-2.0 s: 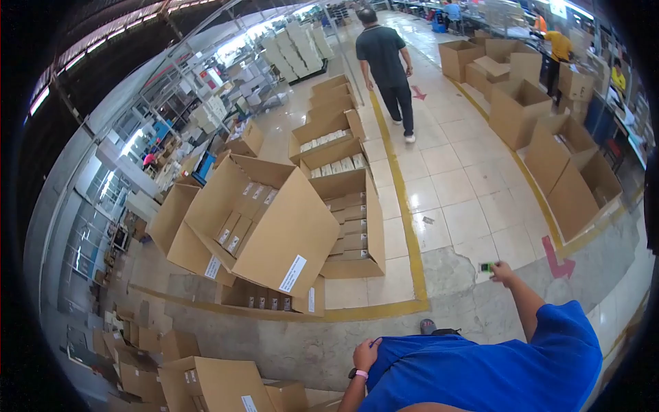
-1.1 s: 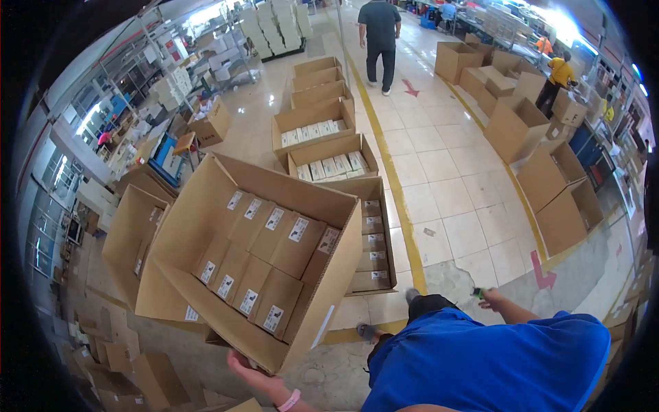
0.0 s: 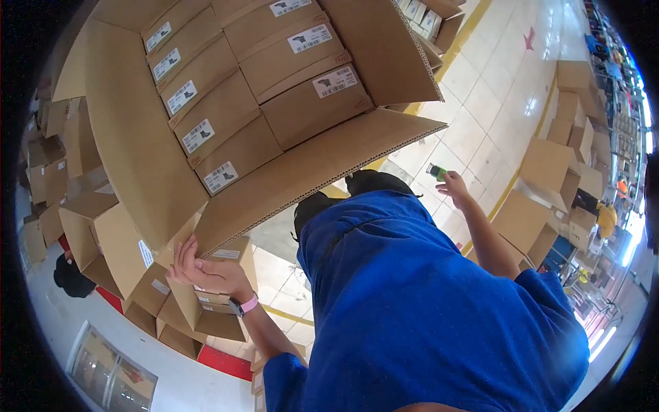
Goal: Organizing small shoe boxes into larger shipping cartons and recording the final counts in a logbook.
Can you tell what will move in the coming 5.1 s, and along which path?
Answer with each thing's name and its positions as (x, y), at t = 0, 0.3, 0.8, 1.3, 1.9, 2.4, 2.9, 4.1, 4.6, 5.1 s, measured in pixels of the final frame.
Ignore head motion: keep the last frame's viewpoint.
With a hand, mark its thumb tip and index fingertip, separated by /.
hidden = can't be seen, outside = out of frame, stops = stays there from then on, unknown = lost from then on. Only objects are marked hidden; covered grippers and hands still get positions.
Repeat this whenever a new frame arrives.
small green and black stamp: (437, 172) (431, 169) (420, 169) (409, 166) (429, 216) outside (202, 149) (158, 68) (140, 28) outside
open carton of brown shoe boxes: (252, 98) (238, 106) (237, 139) (282, 232) (216, 296) (183, 137) (167, 96) (166, 51) (167, 18) (180, 1)
left hand: (194, 260)/(192, 244) (186, 264)/(184, 248) (167, 227)/(165, 210) (190, 249)/(187, 239) (205, 309)/(205, 305) (200, 275)/(199, 267) (169, 243)/(174, 237) (143, 214)/(148, 206) (120, 191)/(131, 187) (119, 174)/(129, 170)
right hand: (443, 171)/(440, 174) (438, 169)/(435, 172) (424, 166)/(423, 169) (412, 166)/(412, 165) (433, 218)/(428, 220) outside (207, 140)/(209, 134) (156, 69)/(167, 62) (141, 24)/(151, 24) outside

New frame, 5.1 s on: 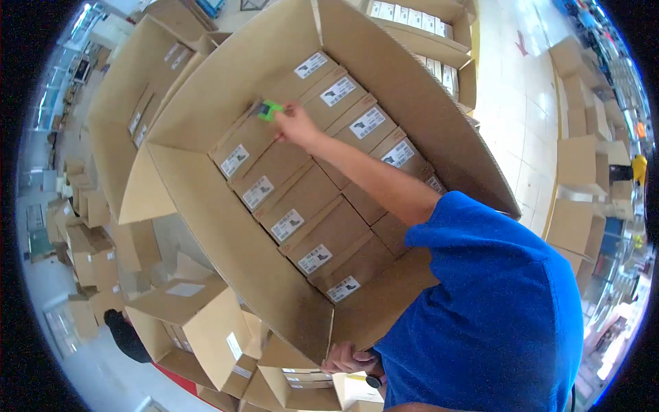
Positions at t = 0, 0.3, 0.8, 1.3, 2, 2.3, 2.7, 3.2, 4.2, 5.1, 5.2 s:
small green and black stamp: (269, 110) (336, 72) (326, 92) (370, 108) (428, 120) (420, 227) (415, 271) (420, 273) (511, 28) (494, 96) hidden
open carton of brown shoe boxes: (314, 175) (328, 173) (363, 158) (364, 154) (376, 181) (380, 197) (392, 208) (386, 199) (391, 184) (399, 180) (395, 193)
left hand: (354, 355)/(347, 345) (349, 366)/(344, 355) (361, 346)/(361, 348) (368, 312)/(369, 306) (384, 314)/(384, 308) (430, 328)/(418, 318) (422, 333)/(423, 319) (426, 330)/(424, 321) (306, 352)/(275, 337) (303, 311)/(287, 311) (315, 322)/(302, 321)
right hand: (274, 112)/(280, 109) (333, 71)/(345, 71) (327, 102)/(346, 81) (376, 103)/(392, 95) (424, 107)/(430, 100) (421, 218)/(409, 215) (410, 264)/(400, 264) (416, 268)/(406, 267) (512, 37)/(520, 16) (480, 85)/(476, 84) (481, 95)/(479, 92)

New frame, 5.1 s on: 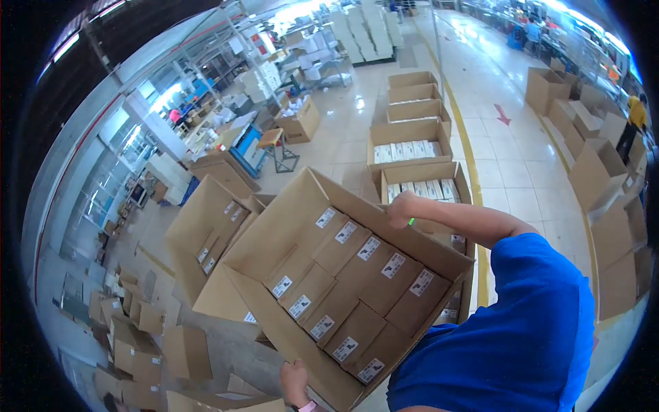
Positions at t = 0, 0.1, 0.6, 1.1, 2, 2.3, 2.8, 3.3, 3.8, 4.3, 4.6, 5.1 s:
small green and black stamp: (411, 220) hidden hidden hidden hidden hidden hidden hidden (177, 392) (247, 379) (304, 382) (414, 364)
open carton of brown shoe boxes: (345, 288) (346, 294) (369, 246) (328, 238) (269, 344) (276, 382) outside outside (210, 398) stops
left hand: (300, 360)/(294, 364) (306, 367)/(302, 371) (360, 331)/(353, 328) (336, 320)/(336, 321) outside outside outside outside outside outside (162, 376)/(163, 372) (227, 390)/(235, 389)
right hand: (394, 220)/(400, 218) (399, 225)/(406, 221) (438, 148)/(435, 142) (350, 131)/(357, 121) (229, 237)/(241, 213) (210, 280)/(218, 258) (193, 352)/(199, 334) (163, 377)/(163, 371) (178, 395)/(182, 394) (244, 374)/(247, 376) outside (416, 360)/(412, 359)

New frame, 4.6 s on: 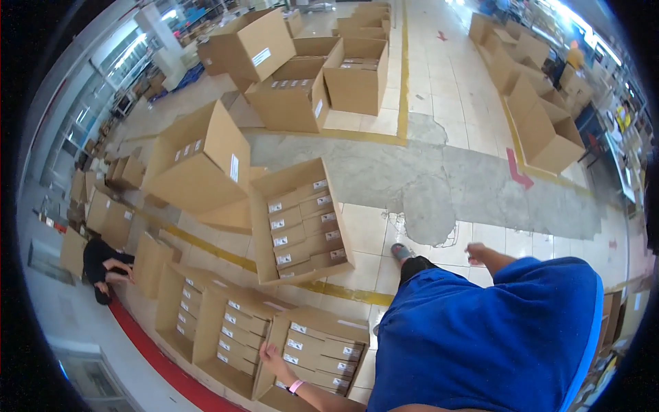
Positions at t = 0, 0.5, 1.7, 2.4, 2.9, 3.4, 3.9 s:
small green and black stamp: (419, 206) (466, 165) (448, 93) (467, 51) (473, 42) (477, 36) (452, 30)
open carton of brown shoe boxes: (357, 74) (357, 74) (357, 74) (357, 74) (374, 33) (386, 36) (389, 40)
left hand: (269, 348)/(266, 344) (378, 248)/(384, 241) (359, 62)/(360, 65) (388, 26)/(389, 29) (393, 27)/(392, 32) (401, 35)/(402, 37) (414, 42)/(413, 45)
right hand: (464, 252)/(466, 253) (466, 161)/(462, 164) (447, 90)/(447, 94) (465, 49)/(466, 54) (446, 23)/(449, 28) (476, 33)/(479, 37) (452, 28)/(453, 31)

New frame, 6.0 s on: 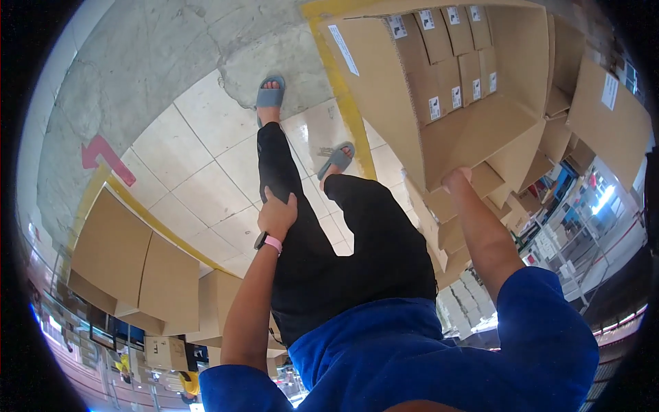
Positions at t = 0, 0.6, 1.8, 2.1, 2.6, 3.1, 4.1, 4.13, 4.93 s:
small green and black stamp: hidden hidden (486, 60) (464, 6) (506, 7) (529, 17) (520, 99) (516, 104) (461, 120)
open carton of brown shoe boxes: (448, 88) (428, 82) (485, 54) stops
left hand: (297, 194)/(268, 186) (277, 164)/(259, 156) (426, 83)/(413, 48) (440, 64)/(425, 38) (452, 45)/(434, 21) (465, 37)/(448, 18) (472, 59)/(460, 35) (472, 64)/(460, 40) (431, 80)/(419, 58)
right hand: (463, 194)/(461, 196) (477, 157)/(477, 165) (488, 65)/(486, 62) (467, 16)/(463, 15) (509, 10)/(504, 13) (532, 17)/(523, 20) (521, 103)/(517, 101) (517, 104)/(512, 102) (462, 114)/(462, 114)

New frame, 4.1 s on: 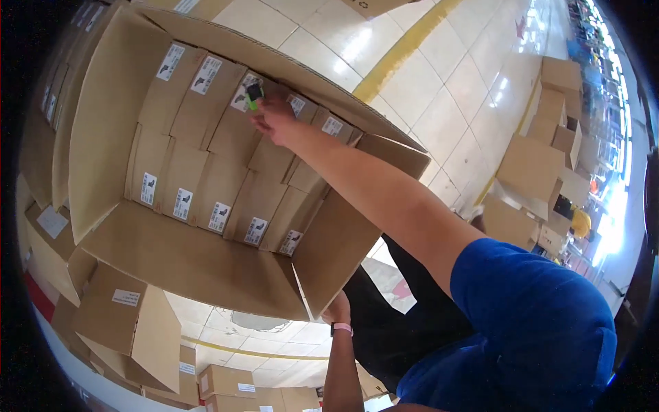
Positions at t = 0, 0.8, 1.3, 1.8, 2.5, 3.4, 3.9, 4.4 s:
small green and black stamp: (254, 95) (348, 146) (321, 233) (287, 239) (260, 97) (396, 140) (463, 168) (288, 407)
open carton of brown shoe boxes: (237, 160) (237, 160) (237, 160) (237, 160) (237, 160) (254, 191) (255, 189) (241, 178)
left hand: (335, 281)/(324, 286) (359, 268)/(348, 273) (328, 257)/(331, 241) (358, 279)/(349, 273) (270, 358)/(262, 351) (264, 370)/(251, 365) (259, 366)/(246, 363) (247, 346)/(233, 343)
right hand: (255, 100)/(259, 101) (343, 156)/(340, 147) (325, 231)/(311, 229) (297, 241)/(291, 229) (271, 96)/(280, 68) (395, 163)/(387, 139) (453, 177)/(462, 166) outside/(284, 390)

